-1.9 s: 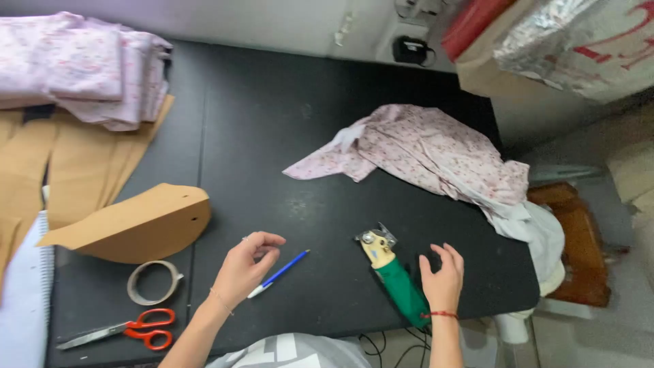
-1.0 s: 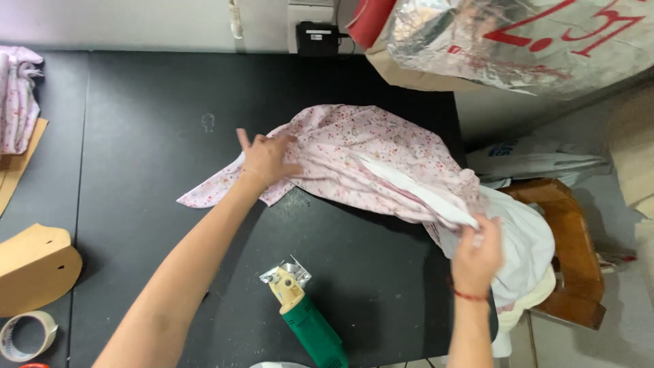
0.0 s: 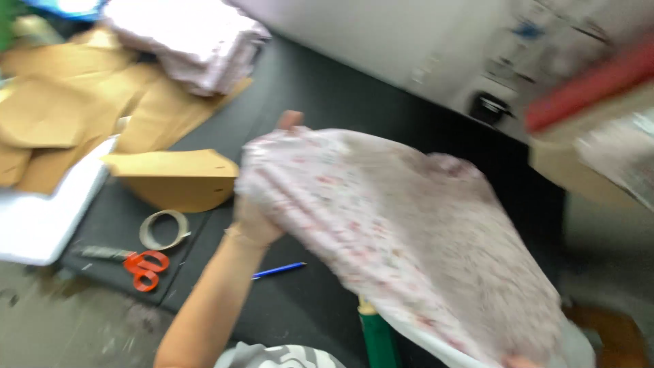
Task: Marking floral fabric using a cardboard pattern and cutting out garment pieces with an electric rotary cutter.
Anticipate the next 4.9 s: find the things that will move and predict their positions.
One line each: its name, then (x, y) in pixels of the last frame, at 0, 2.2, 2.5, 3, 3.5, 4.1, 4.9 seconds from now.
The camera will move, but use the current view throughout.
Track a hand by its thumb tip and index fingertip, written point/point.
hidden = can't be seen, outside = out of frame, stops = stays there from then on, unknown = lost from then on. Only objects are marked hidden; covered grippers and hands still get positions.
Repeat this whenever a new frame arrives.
pink floral fabric sheet: (409, 240) (370, 230) (372, 222) (375, 212) (382, 199) stops
left hand: (352, 194)/(354, 198) (160, 223)/(178, 221) (172, 223)/(192, 214) (183, 236)/(186, 217) (173, 219)/(187, 206) (180, 214)/(194, 201) (178, 214)/(191, 203)
right hand: outside/(487, 350) outside/(485, 359) (479, 349)/outside (455, 332)/(446, 329) (457, 303)/(467, 299) (431, 307)/(431, 295) (440, 311)/(441, 310)

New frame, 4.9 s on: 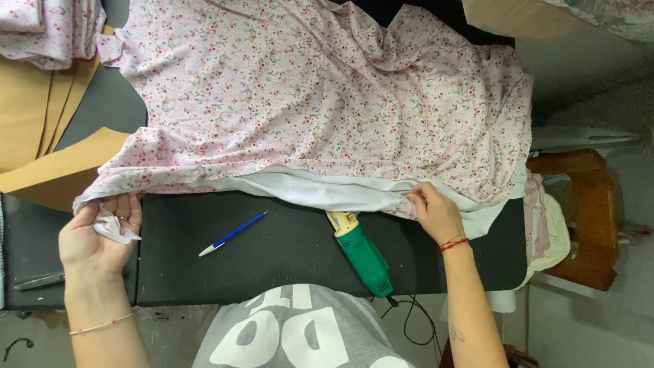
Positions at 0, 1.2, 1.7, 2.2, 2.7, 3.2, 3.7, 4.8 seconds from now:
pink floral fabric sheet: (322, 102) (321, 104) (303, 113) (312, 135) (312, 150) (310, 152) (310, 151) (322, 156)
left hand: (93, 199)/(101, 181) (90, 199)/(97, 180) (51, 201)/(54, 173) (112, 237)/(106, 222) (103, 283)/(123, 259) (99, 288)/(112, 270) (95, 293)/(108, 272) (144, 268)/(140, 285)
right hand: (413, 197)/(414, 196) (430, 190)/(425, 185) (520, 193)/(511, 194) (497, 229)/(484, 225) (467, 255)/(468, 255) (466, 262)/(459, 261) (489, 262)/(483, 259) (517, 255)/(513, 251)

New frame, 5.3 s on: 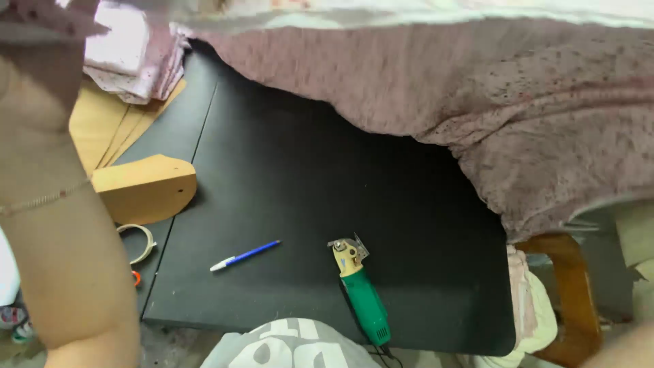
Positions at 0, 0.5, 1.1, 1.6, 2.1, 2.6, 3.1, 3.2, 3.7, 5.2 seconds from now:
pink floral fabric sheet: (450, 72) (332, 144) (341, 186) (339, 190) (336, 159) (327, 137) (331, 134) (335, 138) (336, 137) (327, 137)
left hand: outside (101, 156)/(125, 139) (173, 285)/(175, 282) (158, 323)/(143, 319) (152, 198)/(174, 204) (196, 115)/(212, 110) (234, 85)/(223, 76) (231, 83)/(216, 75) (242, 98)/(234, 94) (217, 122)/(206, 116)

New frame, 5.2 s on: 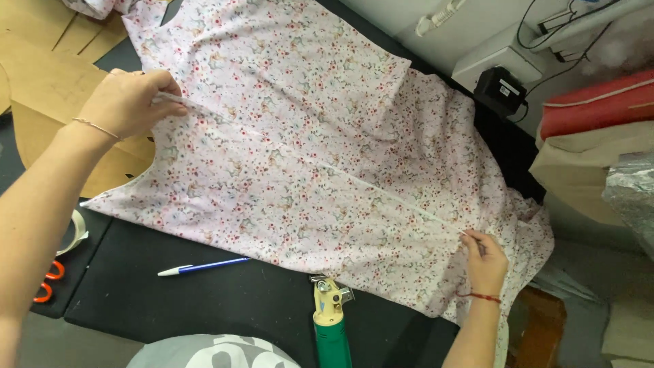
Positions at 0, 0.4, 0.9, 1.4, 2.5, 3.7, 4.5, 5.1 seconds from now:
pink floral fabric sheet: (337, 164) (329, 166) (329, 166) (330, 175) (309, 175) (278, 193) stops
creased brown cardboard pattern: (61, 112) (61, 112) (61, 112) (61, 112) (61, 112) (61, 112) outside (236, 201)
blue and white pen: (204, 267) (204, 267) (212, 313) (210, 306) stops
green electric rotary cutter: (330, 327) (330, 327) (325, 359) (285, 367) stops
left hand: (186, 114)/(171, 101) (214, 214)/(205, 209) (218, 320)/(212, 310) (132, 208)/(101, 199) (92, 201)/(77, 207) (270, 223)/(269, 194) outside (182, 223)/(155, 185)
right hand: (464, 239)/(464, 235) (364, 297)/(379, 296) outside/(340, 343) (429, 306)/(426, 318) (435, 300)/(446, 315) (279, 224)/(294, 194) (278, 236)/(294, 202) (284, 220)/(300, 202)

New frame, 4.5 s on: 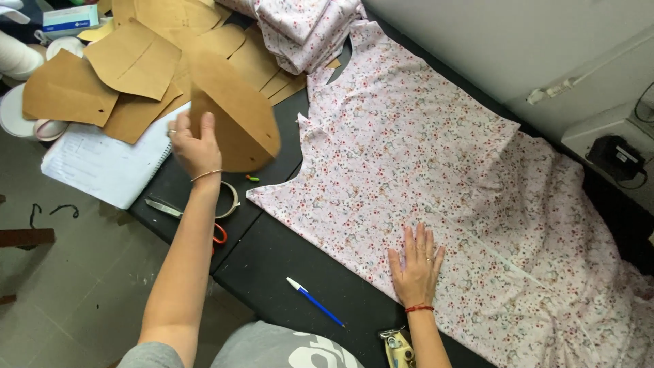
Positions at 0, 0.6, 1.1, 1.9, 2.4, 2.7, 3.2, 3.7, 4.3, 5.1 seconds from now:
creased brown cardboard pattern: (231, 114) (355, 219) (359, 212) (364, 213) (361, 207) (354, 205) (352, 205) (351, 204) (351, 205) (343, 203)
blue and white pen: (315, 303) (315, 303) (315, 303) (315, 303) (315, 303) (315, 303) (315, 303) (315, 303) (315, 303) (398, 264)
left hand: (211, 117)/(198, 115) (326, 223)/(311, 192) (330, 223)/(323, 187) (360, 272)/(360, 206) (327, 205)/(314, 171) (309, 206)/(301, 180) (308, 215)/(299, 190) (305, 214)/(299, 190) (305, 216)/(306, 191) (351, 232)/(351, 199)
right hand: (391, 252)/(410, 227) (394, 242)/(409, 230) (402, 226)/(410, 220) (406, 223)/(416, 218) (405, 229)/(433, 219) (409, 224)/(425, 213) (407, 213)/(425, 201) (406, 214)/(421, 206) (403, 216)/(418, 208) (375, 272)/(378, 272)

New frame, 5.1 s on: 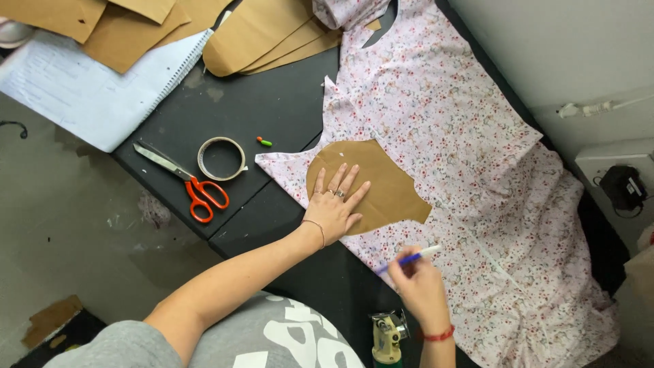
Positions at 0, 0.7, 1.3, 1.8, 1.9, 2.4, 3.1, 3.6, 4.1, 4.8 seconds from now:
blue and white pen: (409, 259) (368, 139) (410, 153) (439, 202) (442, 206) (454, 231) (443, 260) (355, 207) (348, 222) (393, 236)
left hand: (362, 217)/(369, 184) (362, 213)/(366, 184) (360, 214)/(369, 181) (364, 216)/(369, 184) (369, 215)/(374, 187) (395, 218)/(412, 209) (399, 210)/(413, 206) (310, 164)/(322, 169) (325, 169)/(327, 174) (367, 215)/(377, 205)
right hand: (386, 264)/(390, 265) (352, 138)/(351, 137) (398, 143)/(399, 144) (429, 190)/(431, 189) (431, 194)/(433, 194) (444, 219)/(446, 219) (437, 243)/(439, 242) (344, 201)/(341, 194) (334, 218)/(328, 213) (380, 236)/(376, 231)

